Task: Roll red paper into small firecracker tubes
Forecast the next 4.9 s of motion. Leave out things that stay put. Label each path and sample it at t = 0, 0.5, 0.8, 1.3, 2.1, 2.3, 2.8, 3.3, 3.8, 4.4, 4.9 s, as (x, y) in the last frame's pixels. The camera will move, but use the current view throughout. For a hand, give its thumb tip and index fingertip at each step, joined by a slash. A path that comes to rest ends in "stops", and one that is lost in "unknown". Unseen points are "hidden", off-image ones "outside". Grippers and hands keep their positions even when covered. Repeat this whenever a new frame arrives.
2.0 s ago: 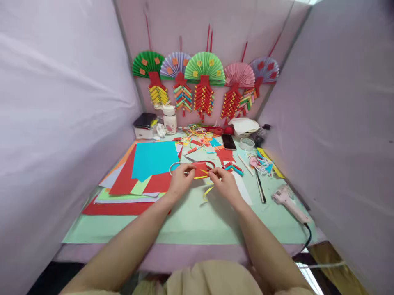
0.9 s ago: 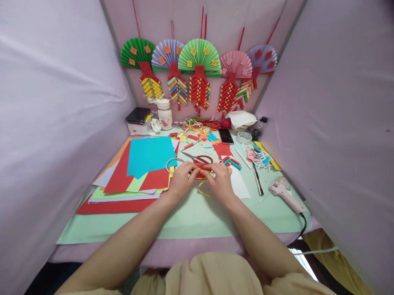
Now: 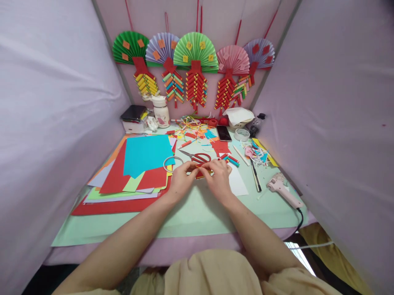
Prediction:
left hand: (197, 170)/(199, 167) (198, 169)/(200, 168) (198, 168)/(201, 168) (198, 168)/(201, 168) (193, 166)/(196, 166) (193, 165)/(195, 165) (193, 165)/(195, 165) (195, 165)/(195, 165) (201, 168)/(196, 159) (199, 166)/(199, 162) (199, 168)/(201, 166)
right hand: (201, 166)/(201, 170) (204, 166)/(204, 170) (204, 166)/(205, 170) (204, 166)/(205, 171) (207, 166)/(208, 170) (209, 165)/(210, 168) (211, 164)/(211, 168) (212, 164)/(212, 167) (206, 168)/(208, 167) (208, 164)/(212, 162) (208, 166)/(208, 169)

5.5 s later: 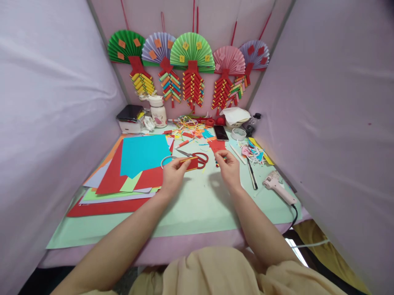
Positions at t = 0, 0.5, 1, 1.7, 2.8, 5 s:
small red paper rectangle: (191, 164) (188, 166) (193, 170) (191, 166) (191, 165) (203, 184)
left hand: (191, 161)/(191, 160) (188, 160)/(189, 160) (194, 164)/(196, 166) (188, 158)/(190, 159) (190, 162)/(189, 155) (200, 186)/(202, 184)
right hand: (217, 156)/(216, 157) (198, 149)/(192, 137) (197, 164)/(199, 158) (197, 163)/(200, 158) (199, 166)/(193, 161) (206, 181)/(205, 181)

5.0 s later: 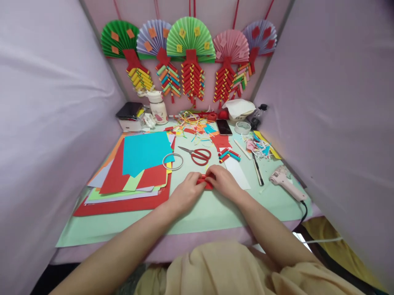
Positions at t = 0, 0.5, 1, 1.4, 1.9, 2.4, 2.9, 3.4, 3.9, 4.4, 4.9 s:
right hand: (209, 178)/(207, 178) (207, 181)/(208, 183) (209, 191)/(205, 185) (209, 187)/(205, 186) (208, 183)/(204, 185) (209, 181)/(206, 184) stops

